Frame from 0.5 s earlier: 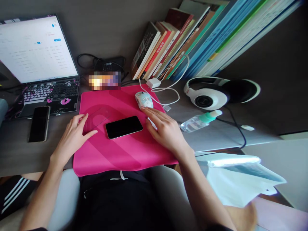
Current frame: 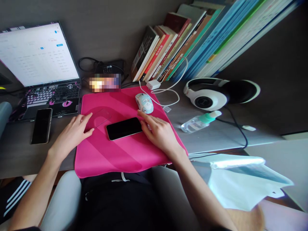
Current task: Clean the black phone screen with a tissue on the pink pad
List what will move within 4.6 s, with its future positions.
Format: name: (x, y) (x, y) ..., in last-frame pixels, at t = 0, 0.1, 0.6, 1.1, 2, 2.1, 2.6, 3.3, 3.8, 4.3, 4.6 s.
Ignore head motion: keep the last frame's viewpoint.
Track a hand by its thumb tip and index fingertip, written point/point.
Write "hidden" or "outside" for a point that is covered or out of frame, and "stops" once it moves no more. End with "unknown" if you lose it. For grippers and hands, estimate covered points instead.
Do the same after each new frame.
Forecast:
black phone with silver edge: (125, 128) (124, 129) (121, 130) (121, 129) (119, 132) stops
clear glass screen protector: (98, 120) (98, 120) (98, 120) (97, 121) (100, 114) (109, 120) (123, 129) (123, 129) (121, 133) stops
left hand: (92, 129)/(92, 114) (91, 128)/(92, 113) (90, 128)/(94, 119) (89, 130)/(94, 120) (89, 122)/(92, 114) (95, 127)/(98, 118) (108, 131)/(116, 124) (112, 142)/(109, 120) (109, 144)/(108, 127) (107, 145)/(105, 128) (107, 146)/(105, 128)
right hand: (143, 123)/(137, 112) (142, 123)/(136, 112) (139, 128)/(131, 118) (140, 127)/(131, 116) (139, 127)/(133, 115) (135, 130)/(135, 109) (131, 140)/(131, 113) (130, 134)/(130, 116) (129, 139)/(127, 120) stops

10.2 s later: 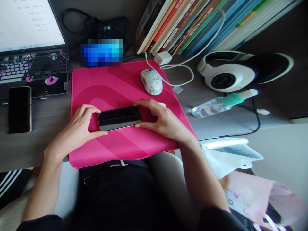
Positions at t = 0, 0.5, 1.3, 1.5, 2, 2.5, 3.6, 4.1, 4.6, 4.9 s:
white tissue: (162, 105) (162, 105) (162, 105) (162, 105) (162, 105) (162, 105) (157, 107) (132, 119) (126, 106) (128, 109)
right hand: (135, 124)/(132, 102) (136, 124)/(132, 102) (135, 124)/(131, 103) (131, 128)/(125, 105) (99, 140)/(96, 127) (121, 128)/(115, 120) (156, 110)/(151, 106) (137, 127)/(129, 120) (124, 125)/(124, 105) (126, 128)/(126, 108)

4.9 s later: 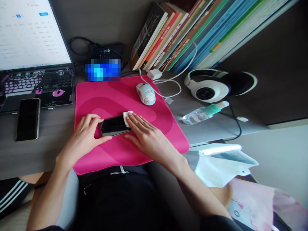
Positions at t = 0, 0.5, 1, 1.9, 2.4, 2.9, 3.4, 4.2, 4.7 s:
white tissue: (128, 117) (131, 129) (122, 119) (115, 126) (105, 123) (100, 126) (110, 131) (132, 120) (133, 121)
left hand: (110, 137)/(104, 122) (109, 137)/(106, 122) (110, 138)/(106, 122) (109, 138)/(105, 122) (105, 136)/(105, 121) (103, 137)/(103, 122) (108, 138)/(104, 121) stops
right hand: (126, 135)/(125, 117) (132, 143)/(126, 127) (122, 137)/(118, 119) (115, 146)/(111, 128) (103, 141)/(102, 125) (100, 142)/(99, 127) (119, 140)/(109, 134) (139, 129)/(130, 121) (139, 131)/(129, 122)

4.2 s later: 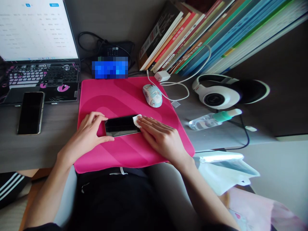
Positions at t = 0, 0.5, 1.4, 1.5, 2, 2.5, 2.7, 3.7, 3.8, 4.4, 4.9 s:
white tissue: (137, 120) (139, 122) (153, 122) (158, 118) stops
left hand: (113, 138)/(108, 120) (113, 138)/(108, 121) (114, 134)/(113, 116) (113, 132)/(114, 117) (111, 131)/(117, 120) (109, 130)/(116, 119) (109, 131)/(116, 119) (109, 132)/(117, 118) stops
right hand: (144, 130)/(135, 121) (145, 133)/(135, 122) (154, 127)/(147, 112) (146, 126)/(140, 109) (134, 129)/(130, 113) stops

